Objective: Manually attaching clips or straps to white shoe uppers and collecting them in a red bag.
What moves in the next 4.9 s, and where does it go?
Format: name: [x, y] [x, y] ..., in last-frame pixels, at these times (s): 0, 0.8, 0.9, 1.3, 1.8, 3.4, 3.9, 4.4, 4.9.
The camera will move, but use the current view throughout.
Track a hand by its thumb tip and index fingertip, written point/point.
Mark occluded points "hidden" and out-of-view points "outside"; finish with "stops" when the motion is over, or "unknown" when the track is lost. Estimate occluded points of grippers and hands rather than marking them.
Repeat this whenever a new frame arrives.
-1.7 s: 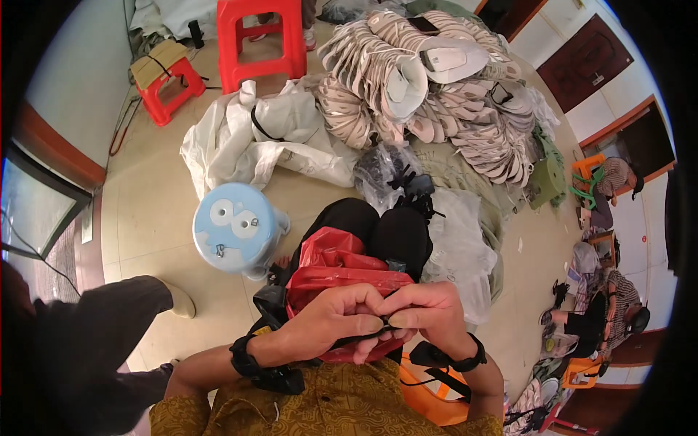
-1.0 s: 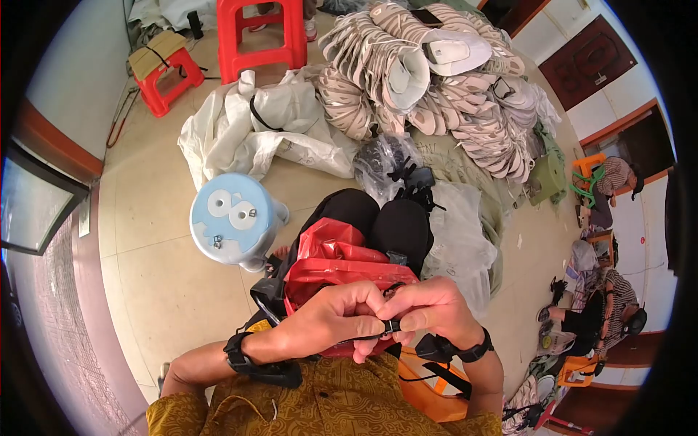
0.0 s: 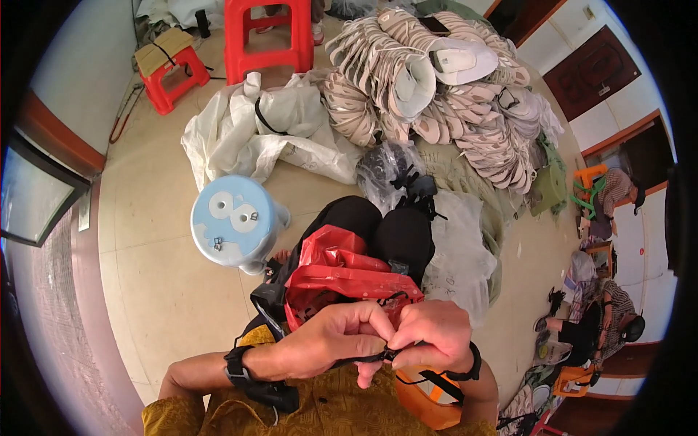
left hand: [385, 343]/[389, 342] [379, 343]/[385, 340] [379, 343]/[384, 340] [378, 344]/[382, 341] [373, 346]/[380, 343] [381, 363]/[373, 353] [383, 369]/[382, 356] [368, 356]/[365, 341] [367, 355]/[366, 343]
right hand: [387, 368]/[395, 343] [391, 349]/[392, 334] [391, 345]/[393, 330] [389, 354]/[389, 335] [385, 364]/[385, 345] [390, 362]/[401, 338] [397, 363]/[409, 341] [373, 352]/[381, 335] [377, 359]/[384, 336]

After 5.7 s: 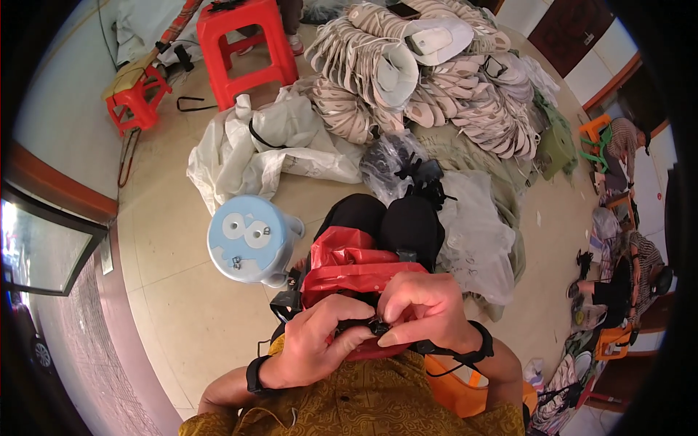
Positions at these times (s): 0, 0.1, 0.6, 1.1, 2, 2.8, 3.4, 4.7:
left hand: [370, 332]/[366, 312] [369, 332]/[368, 313] [382, 338]/[383, 321] [387, 332]/[383, 311] [380, 336]/[378, 318] [376, 341]/[379, 326] [369, 330]/[373, 309] [366, 321]/[366, 304]
right hand: [380, 340]/[394, 320] [382, 337]/[392, 318] [392, 340]/[402, 322] [396, 329]/[403, 309] [393, 336]/[399, 320] [394, 348]/[401, 332] [387, 330]/[396, 319] [385, 322]/[378, 297]

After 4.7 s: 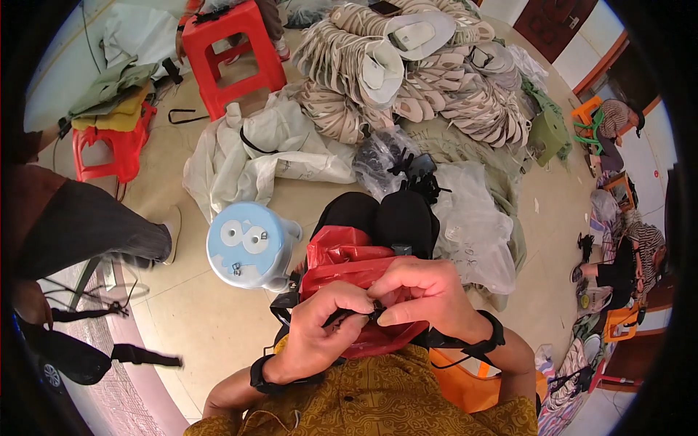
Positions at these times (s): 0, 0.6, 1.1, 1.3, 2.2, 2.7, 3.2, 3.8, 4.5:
black strap with metal buckle: [369, 312] [373, 308] [373, 325] [371, 329] [378, 295] [372, 303] hidden hidden hidden
left hand: [365, 318]/[364, 301] [368, 317]/[365, 299] [376, 336]/[370, 319] [377, 338]/[369, 322] [367, 314]/[368, 302] [371, 307]/[373, 292] [410, 428]/[415, 419] outside outside
right hand: [383, 317]/[375, 293] [386, 320]/[385, 298] [386, 337]/[392, 315] [383, 342]/[392, 321] [384, 307]/[387, 283] [388, 309]/[386, 288] [445, 429]/[454, 416] outside outside

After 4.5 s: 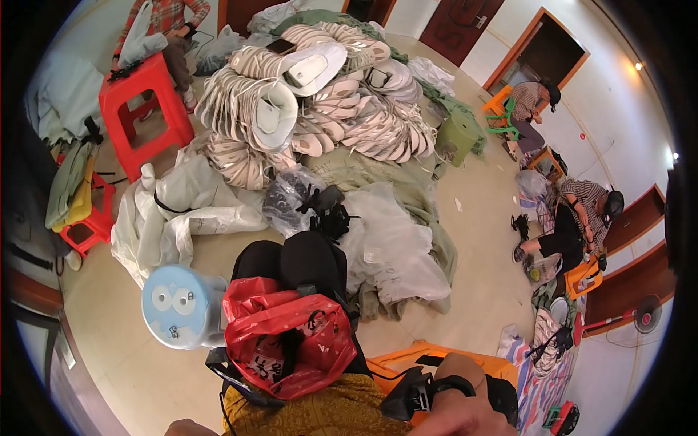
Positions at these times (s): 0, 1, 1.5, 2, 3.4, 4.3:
left hand: outside [317, 361]/[310, 338] [314, 361]/[318, 348] [320, 372]/[325, 355] [300, 370]/[302, 351] [325, 372]/[307, 370]
right hand: outside [315, 354]/[315, 343] [318, 330]/[321, 328] [329, 354]/[339, 338] [330, 359]/[319, 343] [318, 371]/[341, 357]

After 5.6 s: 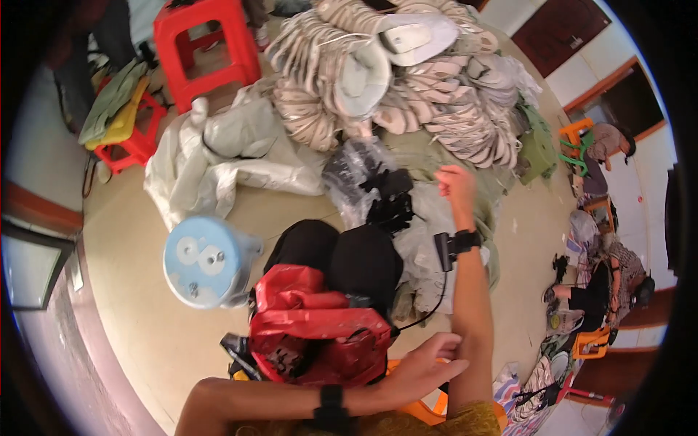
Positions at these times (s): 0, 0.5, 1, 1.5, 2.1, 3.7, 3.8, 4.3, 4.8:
black strap: hidden hidden hidden [309, 344] [300, 329] hidden hidden hidden hidden
left hand: [464, 367]/[462, 346] [470, 404]/[476, 393] [348, 361]/[339, 347] [314, 350]/[318, 343] [284, 331]/[288, 320] [291, 302]/[295, 300] [298, 306]/[304, 303] [426, 415]/[435, 390] outside/[430, 422]
right hand: [442, 174]/[444, 171] [495, 159]/[497, 160] [482, 188]/[480, 184] [417, 258]/[410, 245] [334, 359]/[327, 332] [303, 312]/[314, 298] [309, 294]/[324, 280] [438, 142]/[447, 147] [480, 144]/[479, 141]

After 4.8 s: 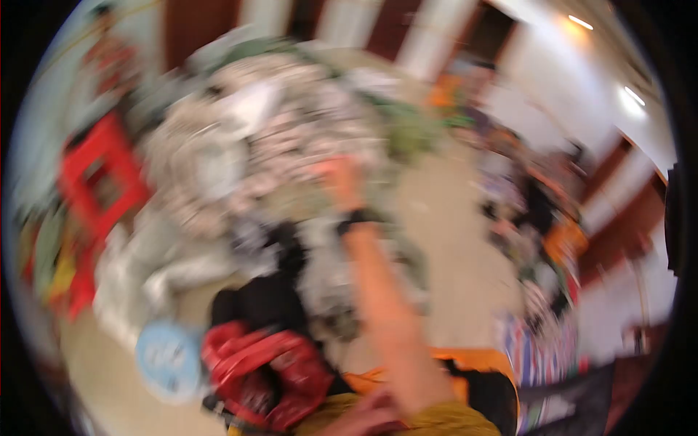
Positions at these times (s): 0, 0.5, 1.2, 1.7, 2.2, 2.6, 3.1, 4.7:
black strap: hidden [403, 218] [359, 256] [347, 272] [269, 355] [279, 381] [272, 387] [272, 374]
small metal buckle: [178, 372] [178, 372] [181, 369] [182, 367] [208, 358] [255, 377] [258, 386] hidden
left hand: [396, 416]/[401, 396] [188, 375]/[192, 372] [190, 376]/[185, 372] [181, 369]/[178, 366] [202, 359]/[197, 353] [248, 382]/[245, 370] [256, 390]/[256, 376] [268, 378]/[277, 366]
right hand: [331, 172]/[329, 170] [397, 203]/[398, 207] [357, 255]/[352, 248] [346, 272]/[342, 265] [278, 361]/[268, 348] [293, 387]/[279, 372] [289, 392]/[264, 374] [281, 382]/[250, 344]

